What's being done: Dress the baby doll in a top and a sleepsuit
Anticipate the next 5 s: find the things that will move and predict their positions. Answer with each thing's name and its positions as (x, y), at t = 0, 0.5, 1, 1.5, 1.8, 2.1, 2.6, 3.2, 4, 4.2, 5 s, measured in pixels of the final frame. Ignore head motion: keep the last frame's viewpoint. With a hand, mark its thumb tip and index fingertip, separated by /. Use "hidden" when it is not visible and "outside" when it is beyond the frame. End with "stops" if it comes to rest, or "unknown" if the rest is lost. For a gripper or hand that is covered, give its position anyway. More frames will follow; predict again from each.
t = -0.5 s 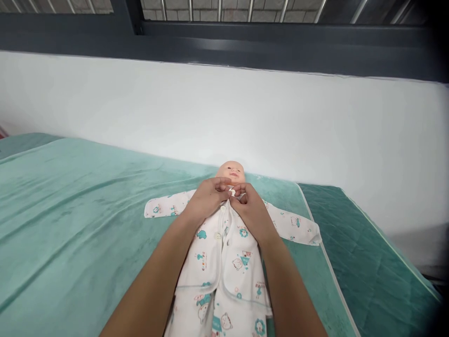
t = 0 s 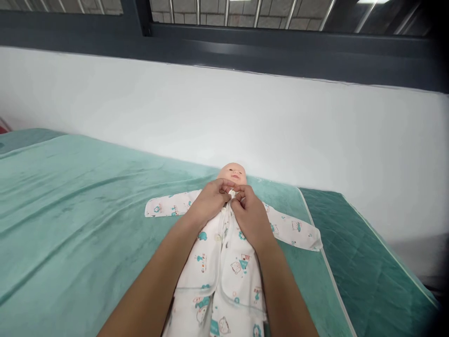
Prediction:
left hand: (231, 198)/(238, 187) (232, 196)/(237, 189) (232, 195)/(238, 189) (224, 192)/(239, 190) (222, 192)/(239, 194) (220, 207)/(229, 205) (224, 212)/(223, 213) (230, 216)/(230, 216) (234, 221)/(228, 215) (234, 223)/(225, 216) (228, 222)/(228, 221)
right hand: (236, 199)/(234, 193) (243, 198)/(236, 196) (242, 198)/(234, 197) (243, 197)/(234, 195) (242, 197)/(235, 193) (233, 209)/(245, 223) (237, 215)/(239, 223) (234, 223)/(234, 216) (226, 229)/(231, 221) (225, 229)/(229, 220) (223, 248)/(235, 253)

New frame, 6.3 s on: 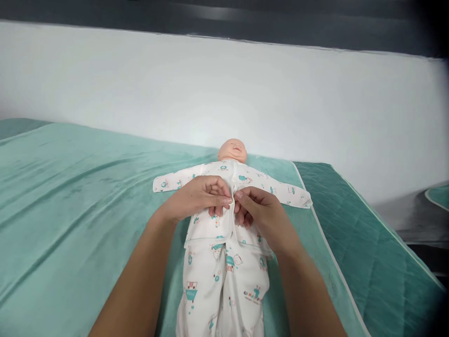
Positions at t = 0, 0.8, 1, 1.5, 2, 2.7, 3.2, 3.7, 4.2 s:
white printed baby top: (230, 201) (229, 202) (230, 201) (225, 201) (220, 201) (229, 201) (231, 201) (226, 215) (226, 215)
left hand: (235, 201)/(230, 202) (236, 199)/(229, 196) (235, 196)/(230, 191) (229, 205)/(229, 196) (228, 214)/(232, 197) (166, 193)/(167, 174) (150, 193)/(159, 176) (174, 331)/(184, 310) outside
right hand: (237, 190)/(238, 208) (235, 195)/(232, 202) (233, 206)/(232, 198) (227, 209)/(229, 202) (231, 199)/(229, 202) (292, 201)/(298, 189) (308, 213)/(306, 203) outside/(263, 325) outside

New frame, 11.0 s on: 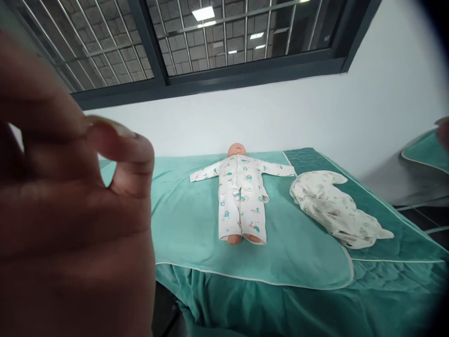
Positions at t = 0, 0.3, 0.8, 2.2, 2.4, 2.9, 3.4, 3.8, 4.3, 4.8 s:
white printed baby top: (240, 173) (240, 173) (240, 173) (240, 183) (241, 183) (241, 182) (241, 182) (241, 182) (241, 181) (241, 178)

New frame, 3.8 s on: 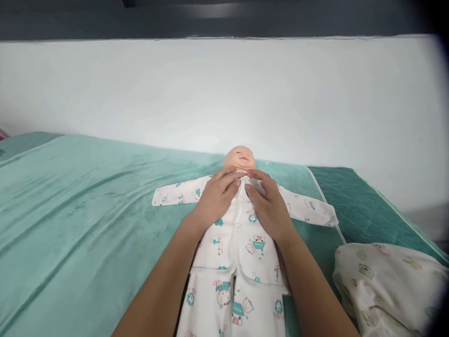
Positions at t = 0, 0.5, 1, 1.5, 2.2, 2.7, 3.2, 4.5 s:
left hand: (238, 181)/(249, 175) (239, 186)/(246, 181) (241, 197)/(247, 192) (242, 200)/(247, 197) (243, 201)/(247, 198) (244, 202)/(249, 199) (245, 198)/(248, 198) (242, 231)/(242, 228)
right hand: (251, 186)/(249, 173) (258, 185)/(254, 174) (257, 207)/(247, 201) (258, 206)/(246, 200) (254, 208)/(245, 203) (253, 208)/(247, 191) (254, 201)/(250, 196) (245, 225)/(245, 229)

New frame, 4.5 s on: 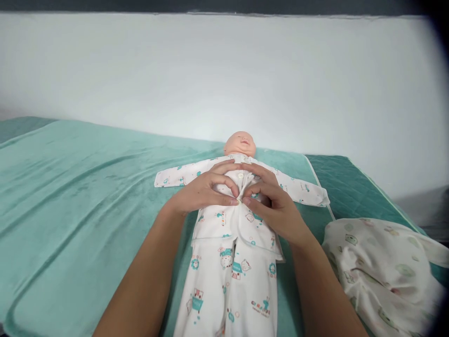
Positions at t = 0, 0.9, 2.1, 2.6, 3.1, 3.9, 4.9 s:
white printed baby top: (238, 199) (237, 200) (237, 199) (238, 199) (234, 199) (235, 190) (236, 184)
left hand: (240, 204)/(240, 201) (240, 204)/(237, 203) (238, 195)/(238, 194) (241, 185)/(246, 180) (235, 176)/(232, 178) (212, 163)/(215, 158) (205, 174)/(216, 160)
right hand: (243, 198)/(243, 202) (241, 205)/(243, 205) (238, 204)/(237, 183) (252, 186)/(258, 190) (262, 176)/(265, 176) (267, 173)/(266, 165) (266, 170)/(261, 166)

